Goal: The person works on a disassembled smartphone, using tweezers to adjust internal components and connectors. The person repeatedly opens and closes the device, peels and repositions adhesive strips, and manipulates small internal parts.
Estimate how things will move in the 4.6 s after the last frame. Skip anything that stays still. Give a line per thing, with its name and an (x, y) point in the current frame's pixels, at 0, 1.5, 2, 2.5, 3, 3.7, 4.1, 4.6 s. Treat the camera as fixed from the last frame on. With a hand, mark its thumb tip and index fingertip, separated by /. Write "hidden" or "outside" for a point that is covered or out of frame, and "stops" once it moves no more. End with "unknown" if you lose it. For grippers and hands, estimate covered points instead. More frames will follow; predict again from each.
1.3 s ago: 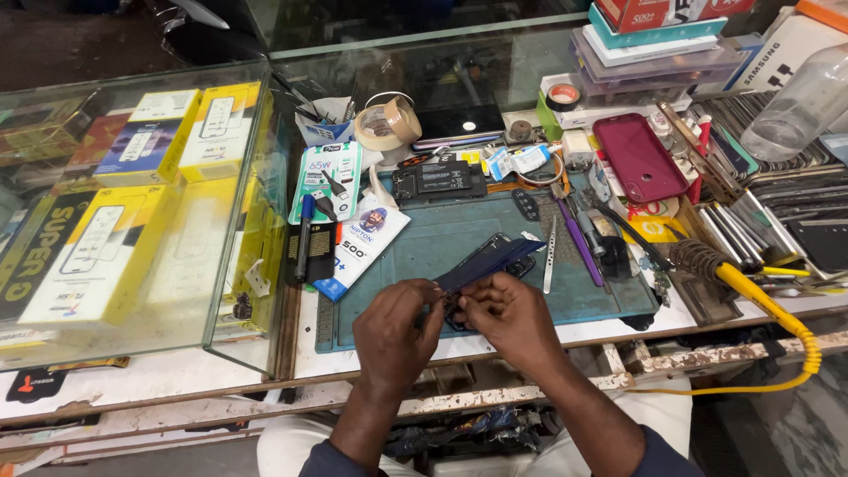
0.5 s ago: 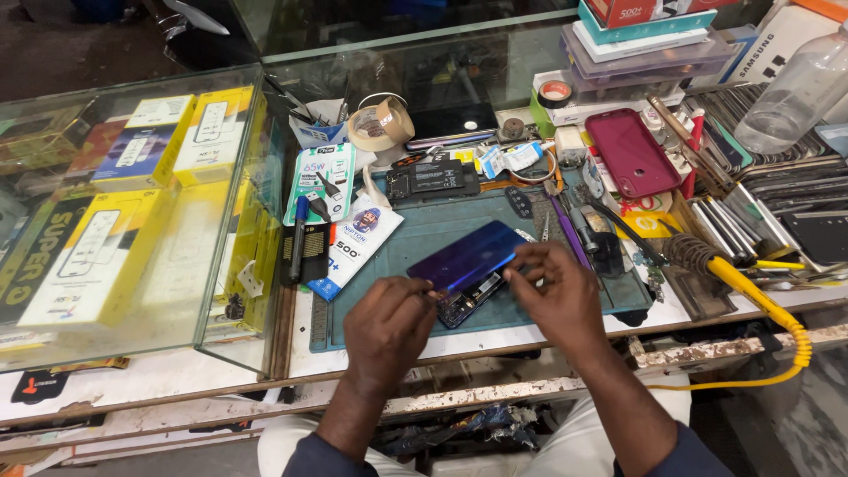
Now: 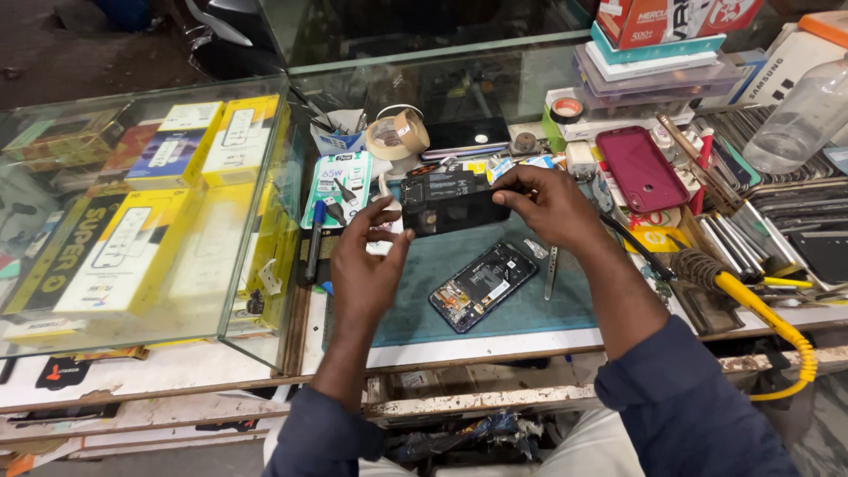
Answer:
opened smartphone: (484, 285) (484, 285) (484, 285) (484, 280) (487, 264) (440, 287) (435, 295) (436, 302)
left hand: (409, 235)/(390, 201) (466, 339)/(427, 290) (460, 335)/(428, 291) (491, 330)/(453, 263) (492, 308)/(454, 264) (429, 292)/(424, 280) (436, 297)/(422, 278) (433, 298)/(422, 282)
right hand: (498, 200)/(499, 193) (498, 213)/(494, 195) (539, 262)/(550, 258) (563, 271)/(564, 256) (523, 295)/(529, 272) (483, 338)/(474, 283) (481, 344)/(470, 291) (482, 345)/(470, 296)

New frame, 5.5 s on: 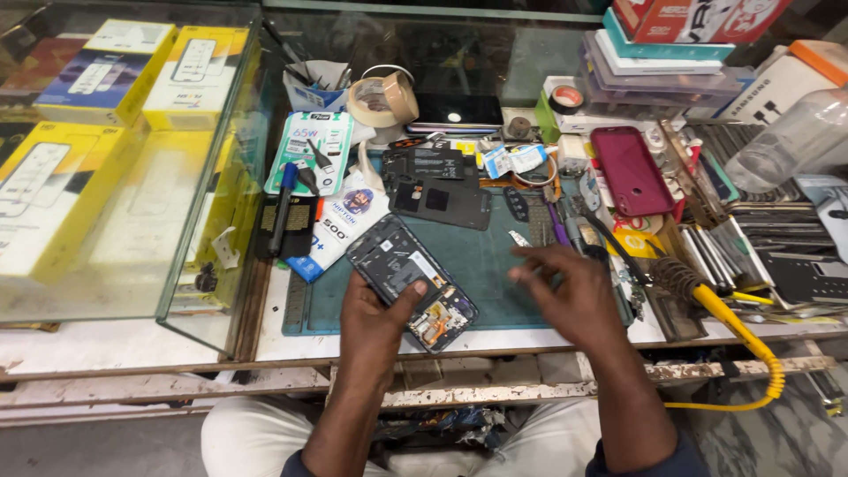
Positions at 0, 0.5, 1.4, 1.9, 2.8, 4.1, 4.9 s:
opened smartphone: (412, 282) (420, 274) (431, 276) (429, 291) (437, 289) stops
metal tweezers: (546, 237) (553, 269) (533, 286) (519, 285) (517, 288) (536, 260) (526, 256)
left hand: (421, 285)/(398, 258) (429, 273)/(411, 249) (402, 258)/(391, 244) (420, 279)/(378, 253) (436, 284)/(384, 266) (447, 282)/(398, 244) (445, 285)/(396, 247)
right hand: (517, 277)/(518, 251) (552, 254)/(547, 232) (496, 277)/(497, 264) (485, 282)/(486, 269) (491, 301)/(487, 275) (500, 292)/(497, 283) (493, 293)/(494, 280)

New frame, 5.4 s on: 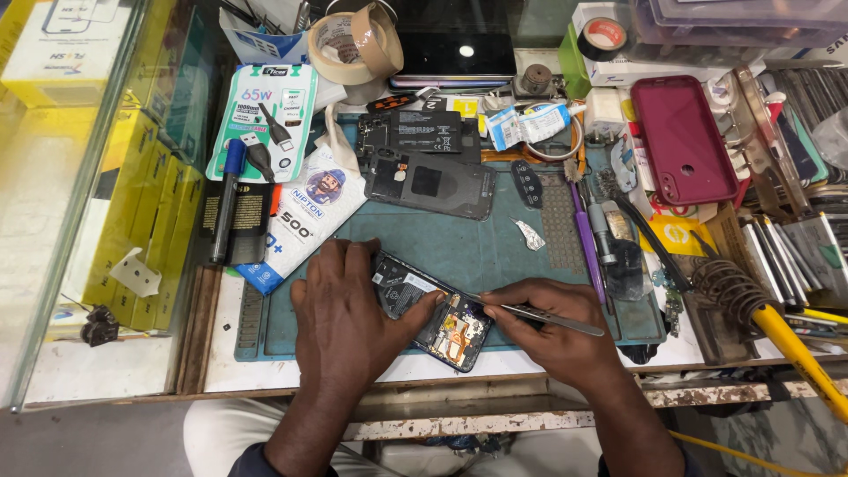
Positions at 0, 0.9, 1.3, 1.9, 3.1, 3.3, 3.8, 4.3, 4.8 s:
metal tweezers: (537, 315) (546, 321) (537, 351) (526, 368) (536, 345) (530, 366) (535, 357) (542, 343) (541, 331)
right hand: (492, 313)/(494, 298) (497, 316)/(499, 302) (495, 330)/(491, 314) (493, 339)/(485, 321) (495, 330)/(493, 313) (493, 336)/(486, 318) (493, 330)/(495, 310) stops

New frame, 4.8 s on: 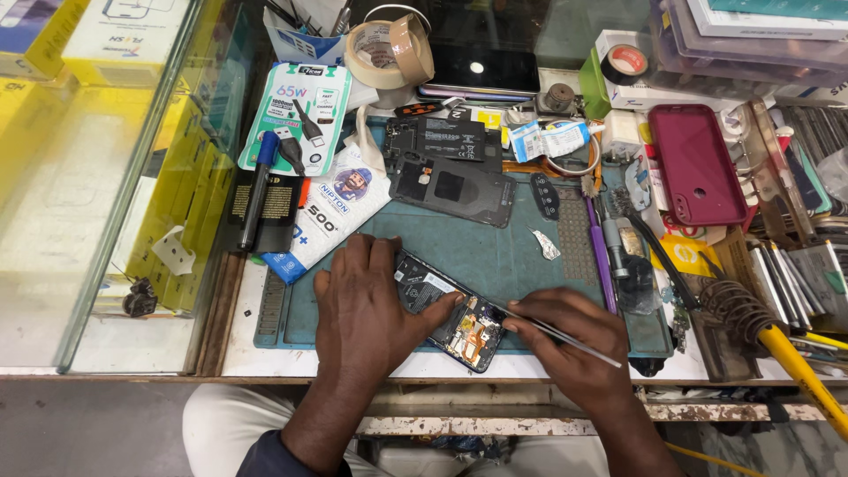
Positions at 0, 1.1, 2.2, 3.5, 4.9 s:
metal tweezers: (556, 334) (556, 335) (554, 336) (604, 322) (543, 368)
left hand: (454, 302)/(392, 244) (452, 301)/(391, 246) (451, 301)/(392, 246) (468, 269)/(460, 271) (448, 314)/(379, 240)
right hand: (510, 325)/(516, 307) (513, 322)/(522, 318) (510, 322)/(521, 316) (569, 306)/(569, 289) (496, 353)/(528, 343)

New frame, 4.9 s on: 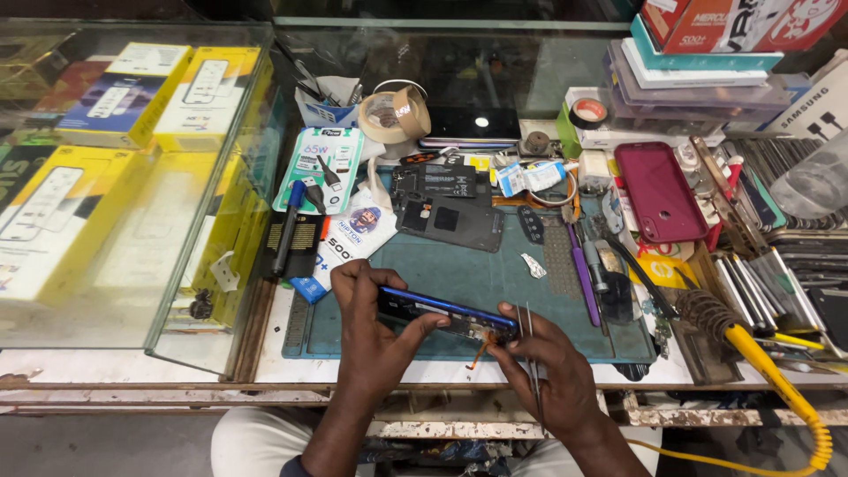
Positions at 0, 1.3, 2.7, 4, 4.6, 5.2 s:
opened smartphone: (447, 314) (464, 322) (468, 313) (459, 311) stops
metal tweezers: (533, 364) (537, 342) (550, 353) (532, 350) stops
left hand: (447, 320)/(387, 261) (440, 330)/(414, 314) (490, 360)/(382, 244) (474, 355)/(463, 273) (478, 350)/(376, 243) (483, 354)/(386, 243)
right hand: (493, 356)/(517, 341) (501, 350)/(500, 314) (507, 363)/(519, 314) (496, 365)/(509, 320) stops

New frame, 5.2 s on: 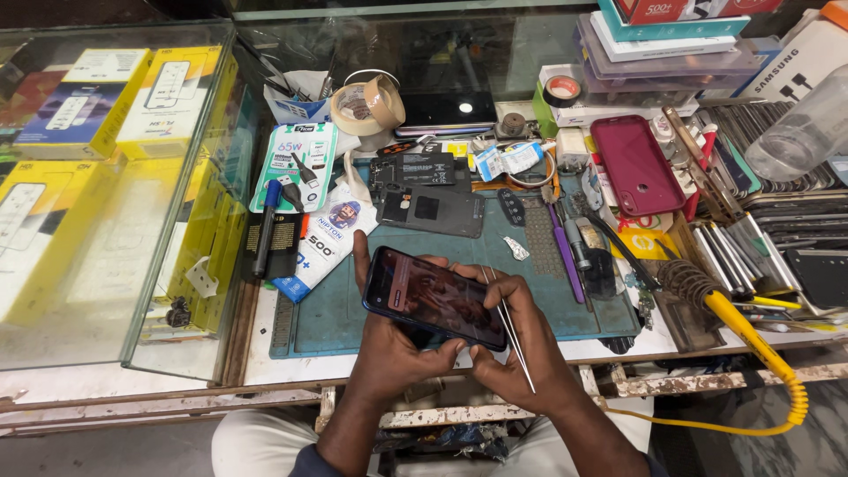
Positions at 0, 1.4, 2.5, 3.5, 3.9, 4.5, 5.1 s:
metal tweezers: (511, 331) (506, 330) (505, 335) (547, 331) (541, 323) (533, 327) (533, 328)
left hand: (464, 343)/(361, 239) (449, 343)/(427, 267) (455, 342)/(403, 247) (398, 273)/(396, 267) (391, 280)/(391, 273) (399, 297)/(386, 288) (402, 291)/(377, 269)
right hand: (478, 348)/(487, 304) (469, 346)/(483, 307) (469, 348)/(484, 306) (508, 292)/(489, 300) (504, 294)/(487, 291) (492, 310)/(492, 298) (490, 309)/(492, 300)

